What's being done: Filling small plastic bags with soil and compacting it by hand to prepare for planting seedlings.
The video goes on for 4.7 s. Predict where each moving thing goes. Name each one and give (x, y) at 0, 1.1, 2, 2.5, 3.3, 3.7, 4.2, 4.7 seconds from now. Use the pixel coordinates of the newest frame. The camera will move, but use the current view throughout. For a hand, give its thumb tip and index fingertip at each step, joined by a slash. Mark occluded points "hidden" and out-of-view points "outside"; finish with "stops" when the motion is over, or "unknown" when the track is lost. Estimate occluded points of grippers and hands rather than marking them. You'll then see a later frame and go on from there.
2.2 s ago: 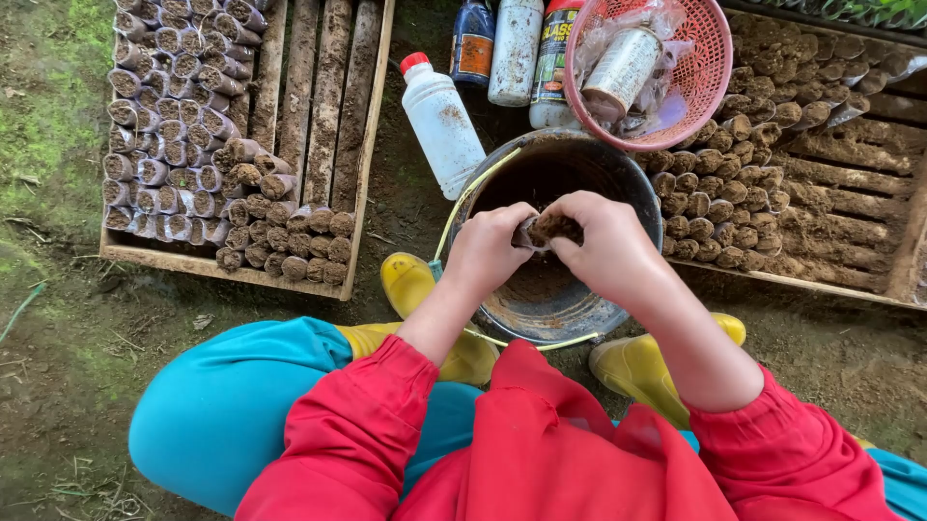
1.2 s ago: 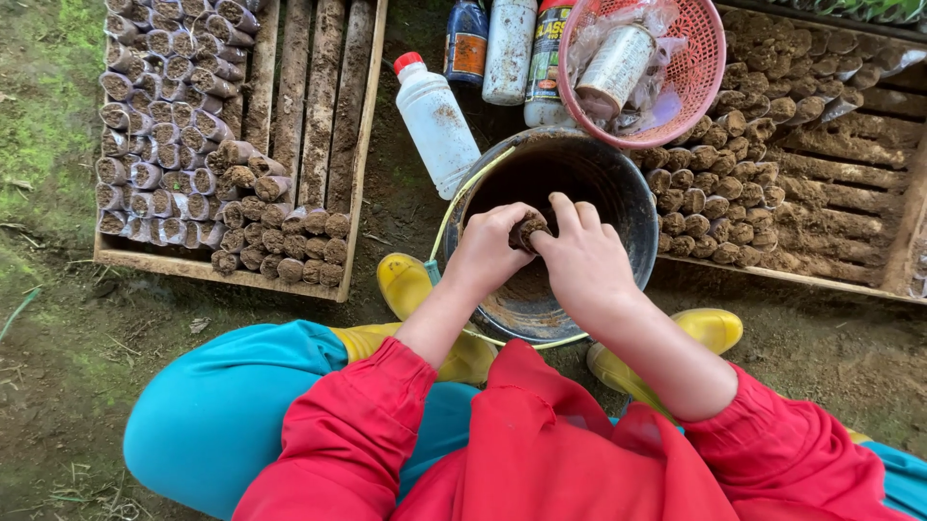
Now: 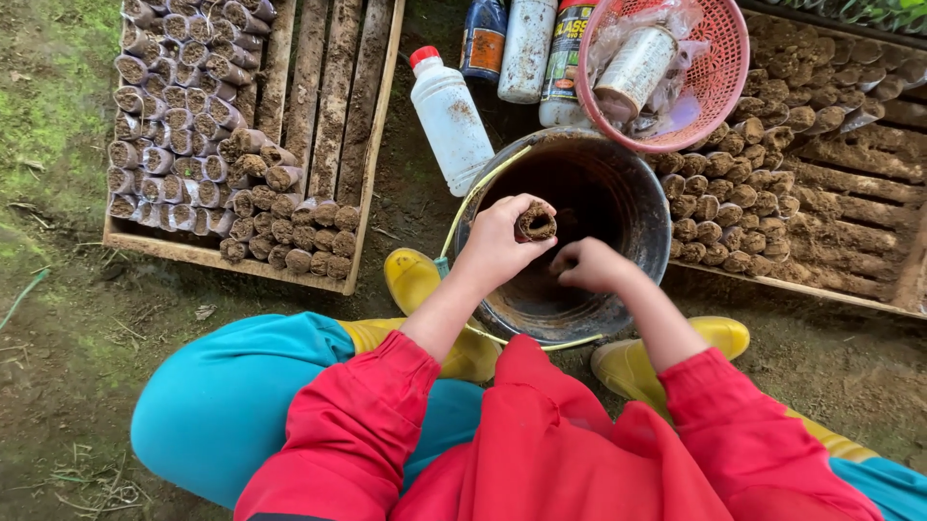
left hand: (554, 246)/(553, 214) (545, 243)/(547, 218) (532, 238)/(542, 204) (525, 238)/(537, 200) (538, 239)/(534, 214) (540, 239)/(534, 219) (540, 241)/(541, 207) (549, 241)/(547, 206)
right hand: (562, 283)/(554, 271) (574, 244)/(544, 221) (599, 219)/(577, 211) (522, 288)/(517, 281) (559, 234)/(546, 215) (555, 235)/(531, 209) (537, 248)/(516, 239) (552, 285)/(543, 284)

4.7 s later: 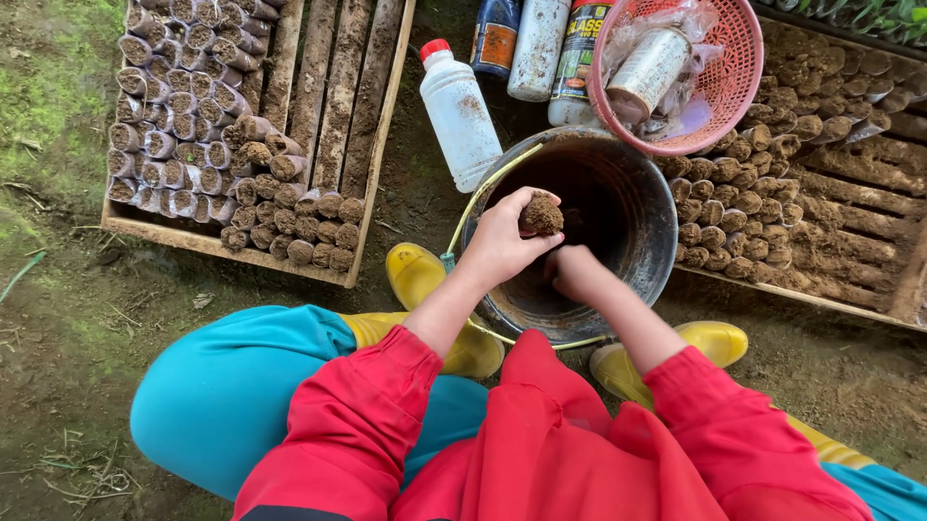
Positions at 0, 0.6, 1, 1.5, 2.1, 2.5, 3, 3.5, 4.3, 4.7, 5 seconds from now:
small plastic seedling bag: (540, 219) (544, 223) (527, 228) (535, 228) (585, 231) (699, 211) (770, 137) (733, 128) (759, 118) (784, 135) (784, 135)
left hand: (559, 239)/(557, 204) (562, 240)/(552, 207) (548, 232)/(544, 209) (551, 243)/(541, 176) (585, 259)/(583, 180) (600, 255)/(615, 196) (624, 224)/(616, 245) (616, 232)/(616, 236) (618, 232)/(620, 230) (535, 282)/(534, 255) (491, 277)/(498, 249)
right hand: (557, 283)/(547, 282) (575, 232)/(549, 204) (558, 247)/(526, 199) (564, 257)/(534, 210) (607, 268)/(590, 231) (706, 236)/(695, 224) (760, 157)/(758, 131) (726, 152)/(721, 124) (745, 141)/(741, 124) (689, 159)/(679, 150) (591, 194)/(590, 187)

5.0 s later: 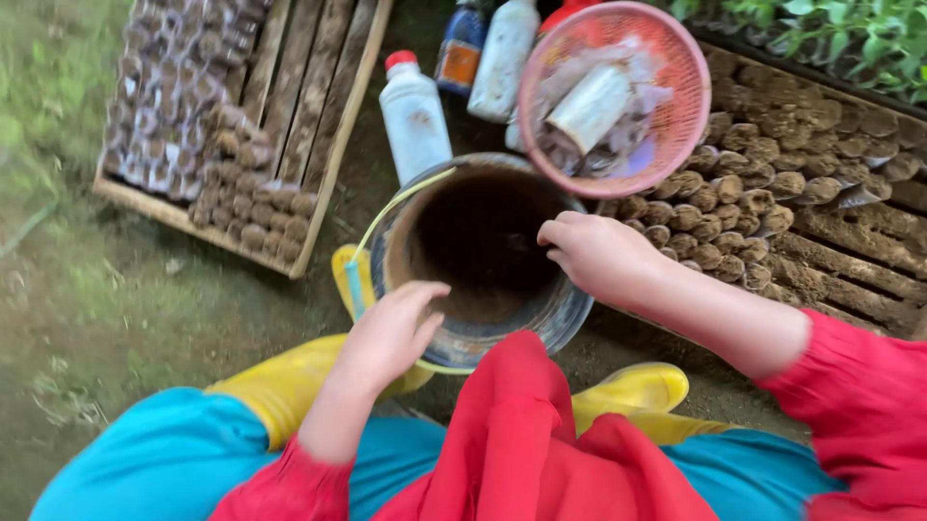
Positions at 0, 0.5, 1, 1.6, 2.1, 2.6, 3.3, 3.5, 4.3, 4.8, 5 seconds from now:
small plastic seedling bag: hidden (501, 255) (484, 253) (486, 252) (477, 250) (477, 253) (480, 250) (464, 238) (470, 250) stops
left hand: (434, 319)/(448, 292) (454, 279)/(457, 250) (473, 261)/(460, 232) (478, 252)/(462, 232) (465, 260)/(452, 229) (473, 258)/(462, 251) (458, 261)/(463, 255) (447, 253)/(459, 251) (459, 257)/(467, 251) (466, 251)/(467, 255) (463, 254)/(462, 259)
right hand: (552, 253)/(554, 244) (514, 254)/(517, 248) (507, 255)/(507, 250) (500, 262)/(506, 252) (496, 263)/(508, 252) (493, 250)/(497, 258) (498, 237)/(497, 232) (518, 225)/(529, 209) (502, 258)/(505, 238) (476, 252)/(492, 233) (476, 258)/(493, 238)

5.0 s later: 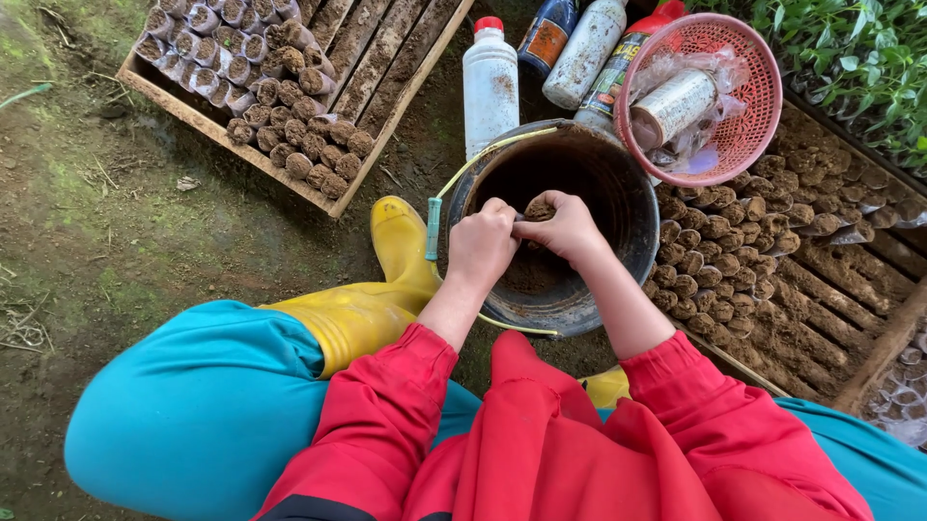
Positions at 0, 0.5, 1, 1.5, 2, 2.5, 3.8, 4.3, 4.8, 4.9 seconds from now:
left hand: (509, 222)/(505, 227) (499, 230)/(509, 223) (511, 226)/(506, 222) (514, 220)/(505, 222) (511, 230)/(509, 215) (510, 233)/(516, 208) (509, 231)/(515, 206) (509, 231)/(512, 204) stops
right hand: (515, 229)/(532, 214) (527, 218)/(531, 203) (520, 224)/(518, 207) (520, 225)/(518, 209) (527, 236)/(521, 209) (560, 211)/(551, 188) (525, 220)/(527, 207) (531, 222)/(525, 202) (526, 227)/(519, 204) (525, 227)/(519, 203)

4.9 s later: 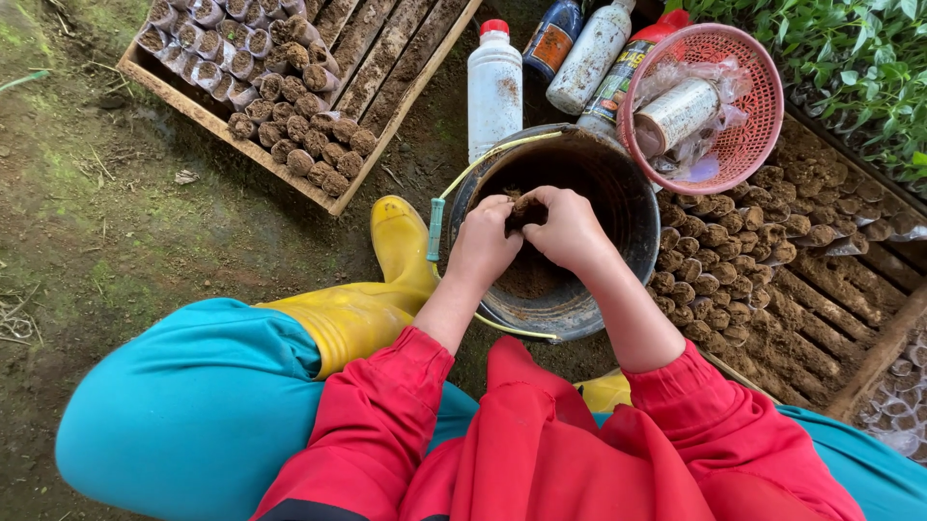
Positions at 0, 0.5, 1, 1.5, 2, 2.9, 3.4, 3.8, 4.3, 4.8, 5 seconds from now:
small plastic seedling bag: (517, 221) (514, 220) (522, 216) (521, 210) (509, 191) (524, 211) (520, 214) (519, 214) (524, 208) (504, 220) (502, 218)
left hand: (515, 229)/(511, 205) (514, 230)/(517, 200) (526, 227)/(534, 199) (530, 223)/(527, 185) (527, 207)/(519, 168) (533, 221)/(535, 187) (530, 225)/(531, 194) (532, 226)/(537, 191) (533, 221)/(530, 200) (522, 228)/(517, 212) (522, 227)/(516, 206)
right hand: (530, 230)/(524, 207) (519, 221)/(536, 194) (534, 205)/(533, 192) (541, 205)/(540, 186) (520, 214)/(523, 195) (553, 207)/(550, 183) (549, 222)/(539, 196) (547, 220)/(530, 186) (566, 211)/(518, 165) (526, 233)/(504, 191) (537, 239)/(498, 185)

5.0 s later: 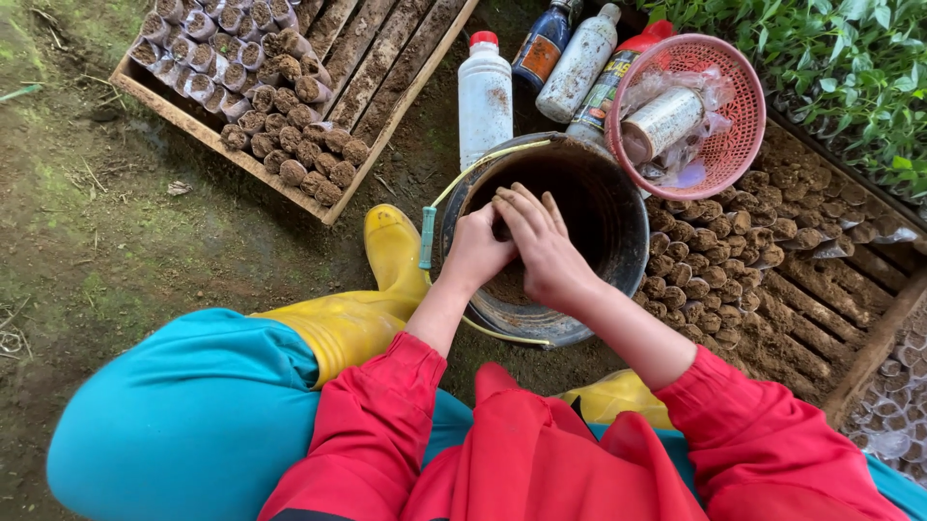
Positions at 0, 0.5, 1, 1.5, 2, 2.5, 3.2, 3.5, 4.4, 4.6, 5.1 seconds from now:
small plastic seedling bag: (503, 227) (509, 212) (510, 215) (513, 217) (509, 227) (555, 242) (801, 271) (742, 272) stops
left hand: (522, 236)/(516, 216) (531, 230)/(526, 191) (532, 230)/(527, 194) (534, 227)/(528, 192) (530, 243)/(515, 178) (558, 268)/(555, 193) (631, 265)/(653, 254) (616, 276)/(629, 280) (607, 284)/(628, 283) (590, 297)/(608, 289) (441, 291)/(453, 264)
right hand: (537, 248)/(499, 194) (512, 259)/(506, 247) (532, 246)/(533, 231) (550, 217)/(518, 190) (557, 268)/(511, 200) (567, 259)/(549, 226) (767, 290)/(772, 267) (713, 284)/(719, 273) (717, 291)/(719, 268) (726, 276)/(723, 251) (611, 235)/(608, 225)

